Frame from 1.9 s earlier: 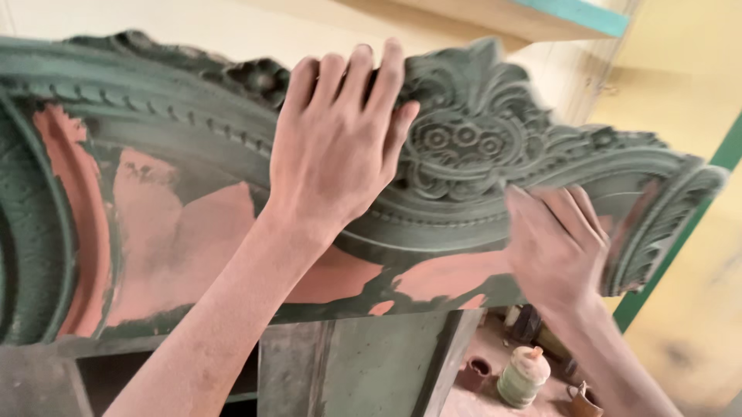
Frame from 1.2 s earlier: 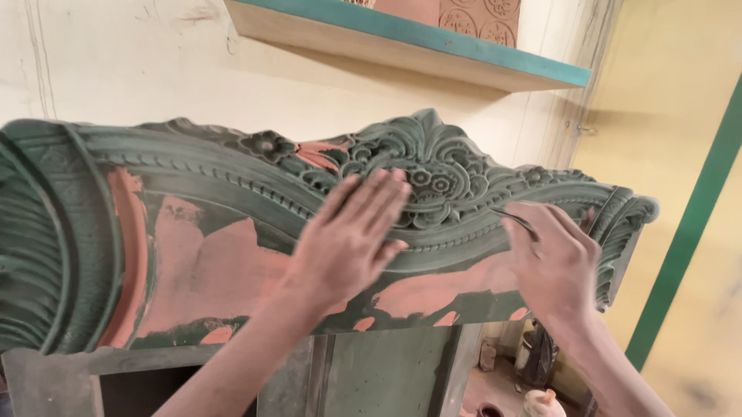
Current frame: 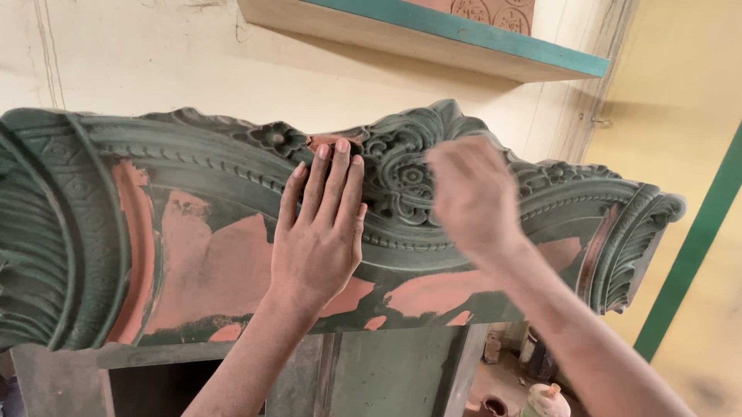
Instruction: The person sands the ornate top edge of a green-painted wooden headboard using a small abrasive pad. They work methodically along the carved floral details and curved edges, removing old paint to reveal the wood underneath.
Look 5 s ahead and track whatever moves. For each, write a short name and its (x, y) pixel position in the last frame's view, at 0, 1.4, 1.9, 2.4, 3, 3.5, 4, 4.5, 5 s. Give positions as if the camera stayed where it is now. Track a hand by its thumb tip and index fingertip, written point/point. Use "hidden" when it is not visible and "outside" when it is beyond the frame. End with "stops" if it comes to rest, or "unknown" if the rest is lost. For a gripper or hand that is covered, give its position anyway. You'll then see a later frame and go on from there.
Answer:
small gray abrasive pad: hidden (464, 176) (457, 179) (462, 176) (461, 204) (450, 207) (452, 208) (438, 193) (445, 190)
left hand: (360, 205)/(354, 158) (43, 297)/outside (241, 363)/(206, 291) (336, 407)/(303, 322) outside/(447, 372) (391, 243)/(405, 196) (375, 231)/(385, 184) (376, 229)/(386, 184) (374, 224)/(385, 181)
right hand: (438, 162)/(431, 163) (468, 191)/(467, 197) (463, 191)/(462, 198) (470, 191)/(466, 194) (472, 219)/(467, 220) (458, 216)/(456, 208) (456, 217)/(457, 212) (443, 203)/(444, 195) (449, 196)/(447, 186)

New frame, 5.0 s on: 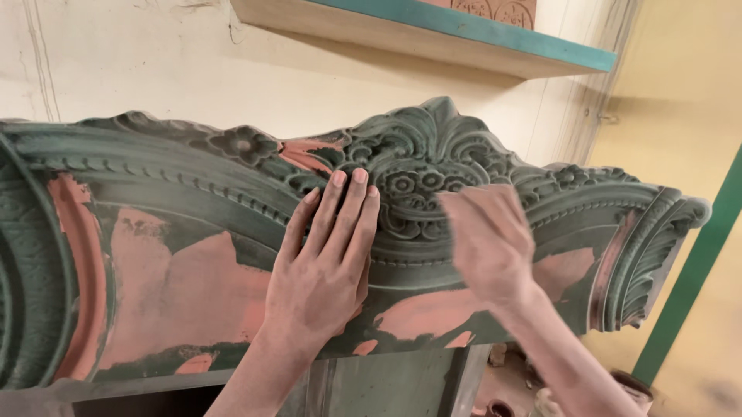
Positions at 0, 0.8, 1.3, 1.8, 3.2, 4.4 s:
small gray abrasive pad: (442, 197) (415, 190) (418, 193) hidden (408, 208) hidden
left hand: (357, 238)/(368, 187) (376, 248)/(391, 195) (369, 248)/(383, 194) (374, 247)/(383, 192) (336, 239)/(353, 186) (322, 232)/(329, 182)
right hand: (447, 204)/(444, 192) (424, 195)/(422, 182) (427, 201)/(426, 187) (445, 202)/(437, 191) (416, 215)/(413, 204) (387, 206)/(369, 188)

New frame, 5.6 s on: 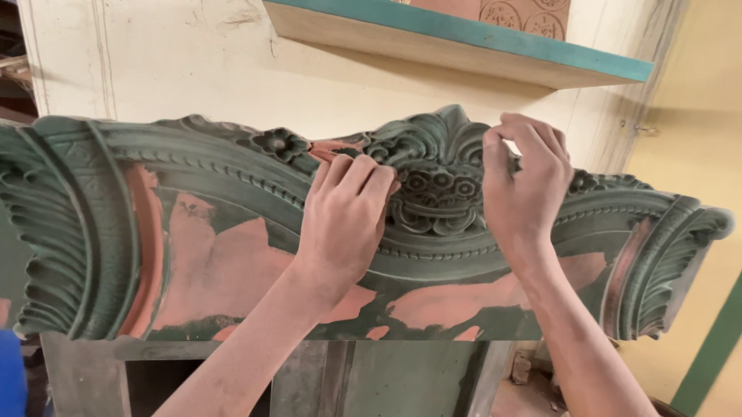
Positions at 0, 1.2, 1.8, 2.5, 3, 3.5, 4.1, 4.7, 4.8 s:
left hand: (390, 185)/(391, 178) (399, 176)/(413, 167) (415, 170)/(420, 178) (388, 203)/(403, 192) (398, 188)/(410, 177) (409, 180)/(419, 171) (406, 188)/(413, 178) (423, 188)/(437, 173) (431, 190)/(442, 177)
right hand: (497, 137)/(497, 135) (475, 151)/(488, 144) (479, 144)/(492, 142) (478, 141)/(492, 142) (478, 146)/(494, 143) (471, 149)/(485, 144) (477, 144)/(489, 140) (490, 143)/(488, 142) (491, 145)/(488, 144)

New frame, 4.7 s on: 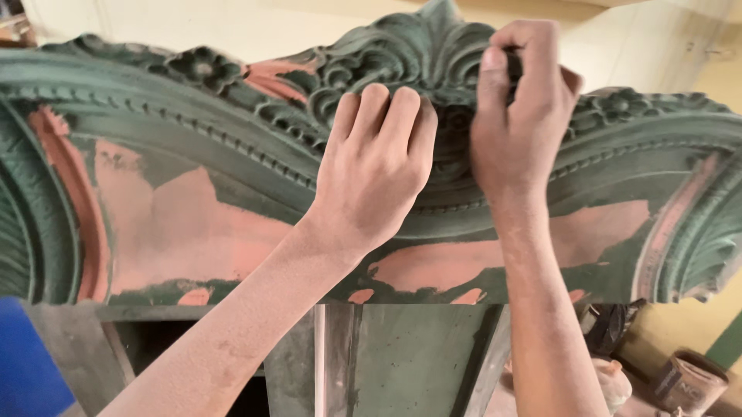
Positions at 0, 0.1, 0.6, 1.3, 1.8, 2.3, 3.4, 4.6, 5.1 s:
small gray abrasive pad: hidden hidden hidden hidden hidden hidden hidden (398, 199) (454, 191)
left hand: (401, 127)/(418, 105) (413, 130)/(425, 110) (412, 115)/(422, 115) (405, 116)/(417, 107) (408, 126)/(401, 128) (413, 124)/(417, 120) (408, 124)/(419, 107) (417, 193)/(426, 174) (420, 248)/(438, 199)
right hand: (498, 59)/(494, 59) (499, 62)/(494, 62) (501, 57)/(496, 63) (509, 46)/(499, 49) (494, 56)/(490, 61) (487, 66)/(489, 55) (478, 75)/(477, 52) (520, 82)/(514, 64) (453, 203)/(466, 185)

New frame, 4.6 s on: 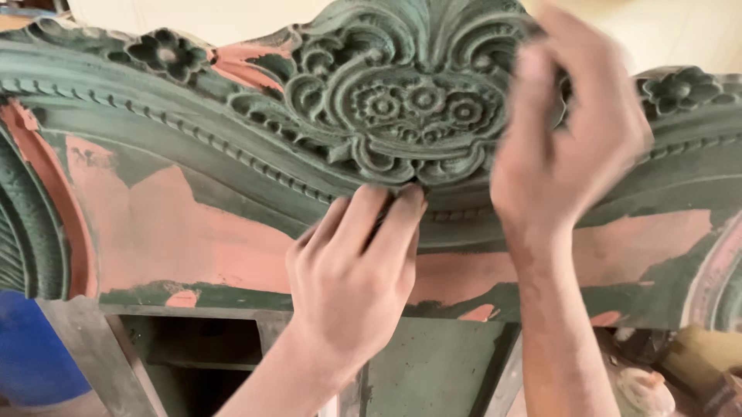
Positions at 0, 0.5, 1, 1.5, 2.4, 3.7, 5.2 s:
small gray abrasive pad: (381, 219) (451, 214) (494, 163) (514, 121) (501, 128) (502, 159) (499, 112)
left hand: (406, 211)/(417, 190) (406, 281)/(428, 225) outside (402, 1)/(358, 16) (404, 13)/(356, 22) (403, 31)/(354, 15) (403, 35)/(355, 25)
right hand: (546, 72)/(540, 48) (449, 227)/(467, 206) (503, 184)/(512, 163) (506, 124)/(526, 97) (501, 129)/(510, 111) (489, 157)/(494, 138) (506, 117)/(498, 106)

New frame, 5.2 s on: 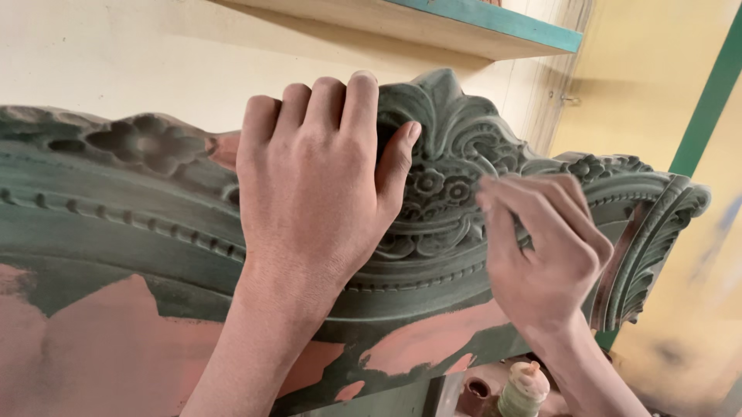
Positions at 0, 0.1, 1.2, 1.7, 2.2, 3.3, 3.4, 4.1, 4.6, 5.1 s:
small gray abrasive pad: (485, 185) (478, 187) (454, 167) hidden hidden (459, 186) (470, 189) (461, 182) (462, 190) (455, 186)
left hand: (408, 122)/(354, 109) (409, 116)/(354, 107) (411, 115)/(357, 111) (410, 106)/(353, 102) (412, 134)/(353, 108) (410, 125)/(357, 110) stops
right hand: (489, 188)/(487, 181) (488, 183)/(490, 175) (463, 172)/(457, 182) (447, 184)/(443, 179) (489, 192)/(478, 196) (471, 187)/(468, 194) (475, 186)/(471, 196) (466, 185)/(462, 192) (479, 194)/(466, 204) (460, 189)/(455, 193)

